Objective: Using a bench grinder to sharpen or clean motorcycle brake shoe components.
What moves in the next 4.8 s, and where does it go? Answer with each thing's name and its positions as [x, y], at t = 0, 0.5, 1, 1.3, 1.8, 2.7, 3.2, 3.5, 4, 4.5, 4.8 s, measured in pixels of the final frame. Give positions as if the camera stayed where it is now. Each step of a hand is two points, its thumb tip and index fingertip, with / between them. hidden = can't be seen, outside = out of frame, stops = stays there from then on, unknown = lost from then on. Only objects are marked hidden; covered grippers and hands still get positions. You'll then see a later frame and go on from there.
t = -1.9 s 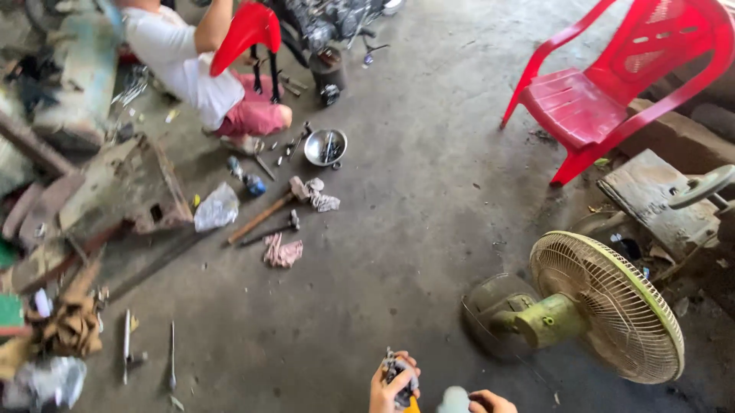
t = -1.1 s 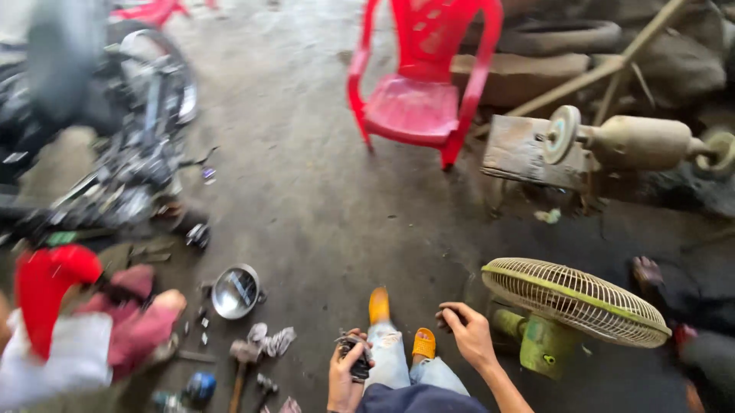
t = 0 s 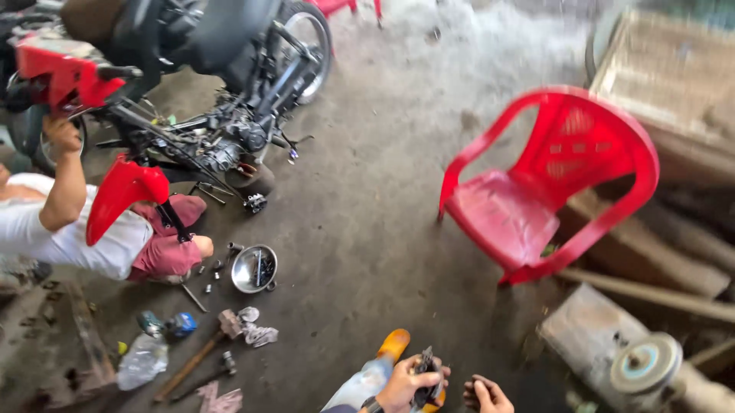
bunch of metal brake shoes: [426, 379] [426, 353] [424, 395] outside outside outside outside outside outside [442, 394] [436, 388]
curved brake shoe with brown lining: hidden hidden hidden hidden hidden hidden hidden hidden outside outside [615, 405]
left hand: [434, 375]/[436, 364] [433, 356]/[436, 353] [424, 385]/[435, 388] outside/[403, 412] outside outside outside outside outside [453, 386]/[457, 392] [447, 378]/[450, 384]

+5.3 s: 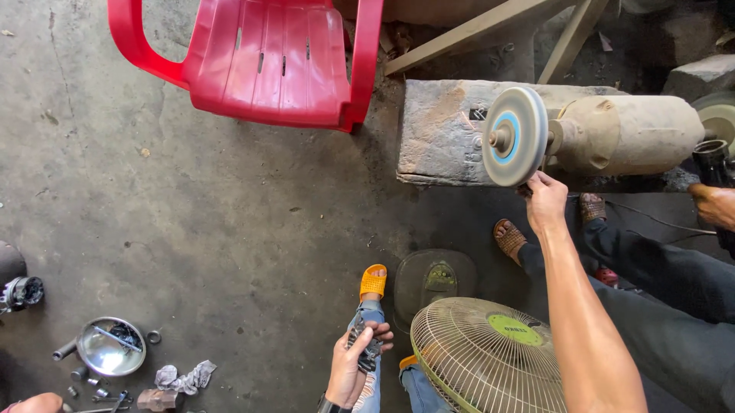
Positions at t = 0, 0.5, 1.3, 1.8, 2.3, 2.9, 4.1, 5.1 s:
bunch of metal brake shoes: [364, 345] [368, 346] [374, 337] [367, 339] [495, 275] [443, 253] [385, 311] [480, 272]
curved brake shoe with brown lining: [525, 187] [529, 187] [532, 184] [540, 185] [509, 292] [513, 246] [539, 192] [501, 292]
left hand: [367, 329]/[377, 325] [372, 328]/[381, 324] [379, 326]/[386, 318] [379, 332]/[378, 325] [505, 293]/[511, 273] [459, 254]/[460, 249] [397, 305]/[400, 298] [484, 277]/[488, 249]
right hand: [528, 169]/[520, 168] [534, 168]/[523, 166] [530, 166]/[524, 165] [547, 174]/[538, 168] [527, 271]/[509, 259] [526, 250]/[507, 247] [544, 176]/[537, 171] [497, 307]/[503, 287]

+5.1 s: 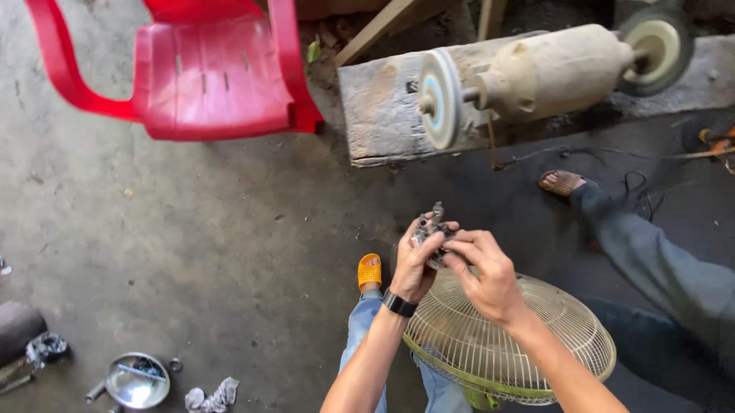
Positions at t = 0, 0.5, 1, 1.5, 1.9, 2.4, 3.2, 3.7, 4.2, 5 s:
bunch of metal brake shoes: [430, 235] [460, 251] [384, 276] [361, 286] [363, 288] [375, 283] [468, 245] [437, 213] [412, 231] [358, 279]
curved brake shoe with brown lining: [446, 249] [486, 218] [477, 139] [486, 133] [475, 143] [480, 146] hidden hidden hidden hidden
curved brake shoe with brown lining: hidden hidden hidden hidden hidden hidden [480, 200] [462, 212] [495, 172] [477, 142]
left hand: [430, 238]/[437, 212] [474, 250]/[473, 211] [392, 275]/[394, 248] [370, 290]/[370, 263] [370, 287]/[369, 260] [382, 273]/[384, 255] [470, 243]/[475, 225] [445, 202]/[436, 192] [416, 226]/[409, 209] [357, 275]/[357, 253]
right hand: [445, 264]/[446, 243] [493, 231]/[490, 217] [484, 136]/[479, 127] [481, 124]/[478, 123] [479, 134]/[473, 128] [488, 140]/[479, 136] [503, 199]/[483, 186] [482, 214]/[466, 213] [511, 172]/[495, 172] [473, 131]/[468, 131]

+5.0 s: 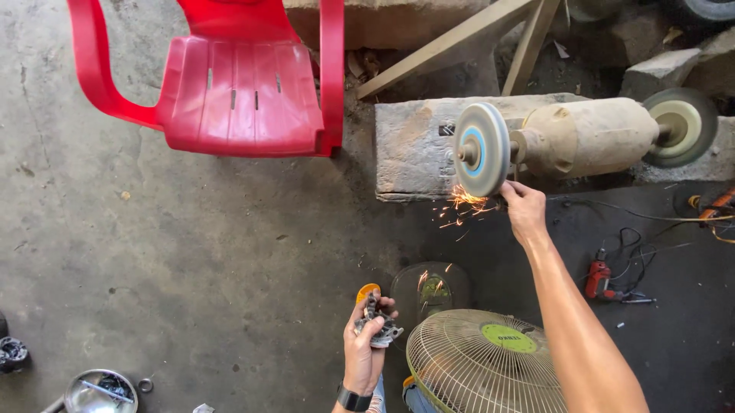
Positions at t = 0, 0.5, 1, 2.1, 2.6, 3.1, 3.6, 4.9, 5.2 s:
bunch of metal brake shoes: [378, 322] [369, 324] [388, 322] [455, 286] [475, 313] [396, 312] [382, 326] [450, 273] [419, 284]
curved brake shoe with brown lining: [504, 193] [507, 199] [513, 197] [449, 304] [489, 278] [502, 192] [509, 191] hidden hidden
curved brake shoe with brown lining: hidden hidden hidden hidden hidden hidden hidden [483, 279] [500, 227]
left hand: [378, 319]/[378, 294] [371, 327]/[366, 292] [386, 315]/[389, 292] [441, 306]/[456, 269] [489, 321]/[482, 263] [408, 301]/[407, 304] [392, 315]/[392, 317] [467, 265]/[460, 267] [432, 272]/[427, 276]
right hand: [501, 181]/[495, 181] [513, 192]/[505, 184] [522, 191]/[512, 183] [474, 314]/[470, 292] [494, 297]/[495, 273] [503, 183]/[497, 178] [513, 182]/[503, 180] [501, 277]/[484, 278] [511, 225]/[500, 225]

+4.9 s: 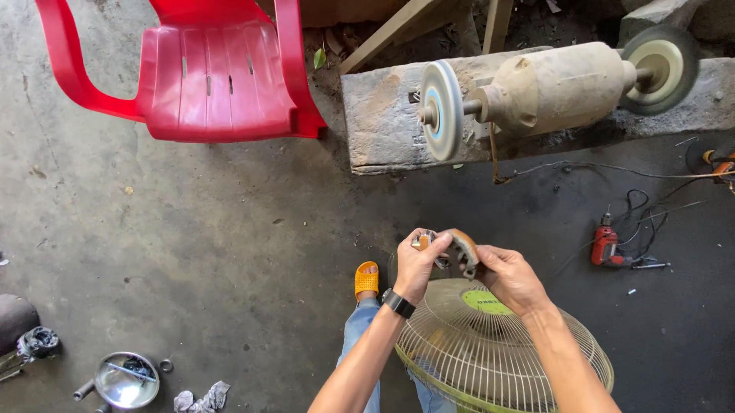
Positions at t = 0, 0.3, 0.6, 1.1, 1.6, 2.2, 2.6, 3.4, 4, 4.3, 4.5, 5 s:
bunch of metal brake shoes: [430, 247] [398, 259] [364, 283] [362, 285] [363, 282] [417, 265] [390, 277] [389, 284] [366, 338] [364, 320] [348, 306] [343, 316]
curved brake shoe with brown lining: [464, 251] [485, 197] [472, 168] [478, 170] [479, 170] [481, 194] [476, 171] hidden hidden hidden hidden hidden
grinder power cord with plug: [511, 176] [511, 176] [511, 176] [511, 176] [511, 176] [511, 176] [511, 176] [546, 174] [538, 189] [522, 172] [516, 165] [545, 179]
left hand: [445, 237]/[440, 240] [410, 247]/[407, 251] [374, 269]/[375, 266] [370, 274]/[372, 270] [373, 273]/[374, 271] [426, 257]/[429, 230] [400, 270]/[402, 245] [386, 272]/[393, 252] [361, 337]/[365, 310] [360, 318]/[362, 293] [348, 302]/[349, 280] [342, 312]/[343, 290]
right hand: [484, 248]/[467, 250] [496, 194]/[486, 196] [468, 152]/[464, 152] [477, 154]/[471, 155] [484, 160]/[478, 153] [497, 190]/[486, 181] [477, 162]/[473, 156] [545, 172]/[553, 154] [524, 192]/[527, 179] [521, 171]/[529, 149] [512, 157]/[518, 141] [484, 192]/[499, 199]

